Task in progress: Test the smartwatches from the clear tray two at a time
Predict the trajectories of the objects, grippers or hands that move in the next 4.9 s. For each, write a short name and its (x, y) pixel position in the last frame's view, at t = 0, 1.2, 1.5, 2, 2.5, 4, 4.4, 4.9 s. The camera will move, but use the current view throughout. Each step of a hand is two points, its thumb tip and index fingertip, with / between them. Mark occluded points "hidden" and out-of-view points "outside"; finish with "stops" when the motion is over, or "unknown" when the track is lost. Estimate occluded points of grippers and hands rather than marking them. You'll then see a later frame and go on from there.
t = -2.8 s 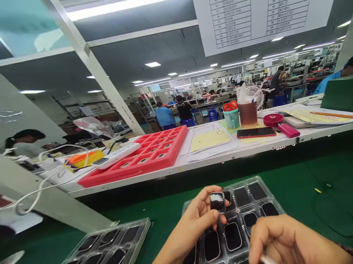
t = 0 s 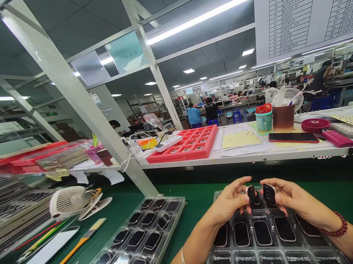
black square smartwatch: (251, 194) (255, 199) (254, 198) (245, 193) (260, 196) hidden hidden hidden
black square smartwatch: (269, 194) (268, 199) (268, 199) (271, 196) (289, 193) hidden hidden hidden
black square smartwatch: (221, 235) (221, 235) (221, 235) (221, 235) (221, 235) (250, 190) (250, 189) (249, 195)
black square smartwatch: (241, 234) (241, 234) (241, 234) (241, 234) (241, 234) (268, 185) (266, 188) (273, 193)
left hand: (252, 197)/(252, 179) (255, 203)/(254, 186) (255, 201)/(254, 187) (252, 203)/(251, 184) (264, 193)/(265, 191) (250, 190)/(251, 176) (252, 194)/(252, 181) (251, 189)/(255, 189)
right hand: (272, 195)/(260, 184) (270, 202)/(256, 187) (271, 200)/(257, 186) (271, 204)/(258, 190) (285, 185)/(286, 189) (272, 187)/(261, 176) (269, 189)/(258, 179) (269, 190)/(261, 188)

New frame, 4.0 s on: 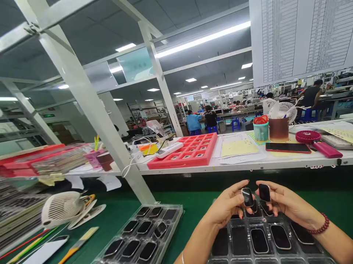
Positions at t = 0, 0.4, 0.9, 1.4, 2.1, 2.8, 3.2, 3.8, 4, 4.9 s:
black square smartwatch: (264, 193) (262, 196) (268, 200) (267, 200) (267, 202) (264, 200) (265, 200) (268, 199) (267, 196) (268, 202)
left hand: (247, 196)/(249, 183) (249, 201)/(250, 188) (249, 196)/(252, 197) (252, 202)/(252, 197) (252, 203)/(253, 198) (250, 205)/(249, 197) (249, 206)/(249, 194) (249, 199)/(250, 192) (249, 204)/(249, 188) (250, 202)/(251, 197)
right hand: (268, 194)/(258, 183) (265, 196)/(255, 187) (265, 197)/(258, 196) (262, 201)/(258, 199) (262, 201)/(258, 201) (265, 204)/(255, 195) (265, 206)/(255, 196) (265, 200)/(258, 195) (265, 198)/(257, 188) (264, 201)/(258, 199)

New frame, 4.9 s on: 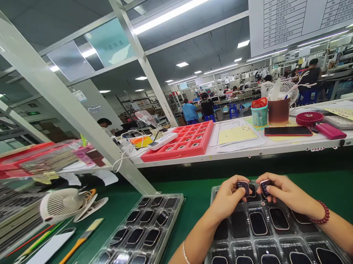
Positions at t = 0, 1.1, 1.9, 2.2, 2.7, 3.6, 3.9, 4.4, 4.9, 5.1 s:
left hand: (248, 189)/(250, 184) (248, 191)/(247, 180) (247, 192)/(249, 181) (246, 195)/(248, 179) (248, 194)/(248, 181) (251, 192)/(248, 183) (250, 186)/(248, 187) (244, 181)/(248, 179) (250, 191)/(249, 177) (249, 193)/(248, 178)
right hand: (263, 187)/(257, 185) (264, 192)/(253, 180) (264, 190)/(253, 178) (266, 196)/(253, 180) (263, 191)/(253, 182) (263, 191)/(253, 183) (264, 185)/(256, 188) (264, 189)/(263, 193) (264, 192)/(258, 184) (265, 193)/(257, 180)

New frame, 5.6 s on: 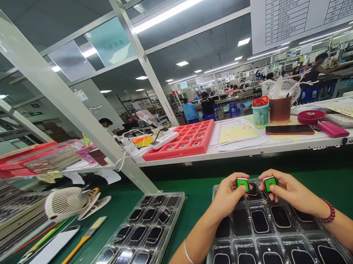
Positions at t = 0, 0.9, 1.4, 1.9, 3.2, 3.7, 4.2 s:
black square smartwatch: (243, 185) (242, 185) (242, 183) (239, 174) (245, 184) stops
black square smartwatch: (270, 185) (267, 185) (265, 184) (270, 171) (270, 183) (271, 184) (268, 185)
left hand: (250, 188)/(250, 179) (248, 190)/(249, 177) (247, 193)/(248, 175) (243, 181)/(242, 166) (252, 191)/(251, 176) (250, 195)/(253, 179) (250, 195)/(253, 180)
right hand: (267, 187)/(260, 181) (267, 191)/(255, 179) (268, 193)/(255, 179) (271, 176)/(261, 163) (266, 190)/(260, 180) (269, 191)/(260, 183) (268, 194)/(258, 185)

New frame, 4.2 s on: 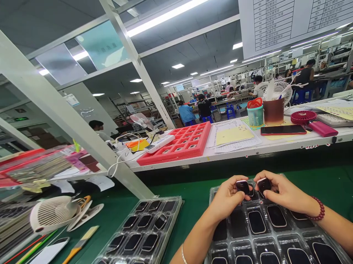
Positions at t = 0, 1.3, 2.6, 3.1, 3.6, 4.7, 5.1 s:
black square smartwatch: (242, 187) (242, 187) hidden (240, 184) (240, 185) (238, 196) (237, 202)
black square smartwatch: (264, 186) (267, 186) hidden (296, 238) (293, 236) hidden hidden

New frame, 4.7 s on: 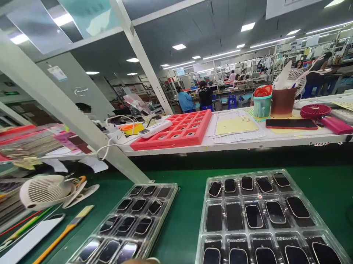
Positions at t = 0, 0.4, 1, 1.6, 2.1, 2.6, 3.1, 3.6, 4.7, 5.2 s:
black square smartwatch: (239, 193) (238, 200) (239, 188) (244, 183) (248, 191) (249, 191) (248, 190) (241, 186) hidden (215, 222)
black square smartwatch: hidden hidden (267, 190) (263, 184) (264, 193) (263, 193) (263, 191) (263, 188) hidden (234, 219)
black square smartwatch: (254, 216) (254, 216) (254, 216) (254, 216) (254, 216) (254, 216) (254, 216) (254, 216) (258, 207) (243, 174)
black square smartwatch: (275, 212) (275, 212) (275, 212) (275, 212) (275, 212) (275, 212) (275, 212) (275, 212) (282, 208) (265, 177)

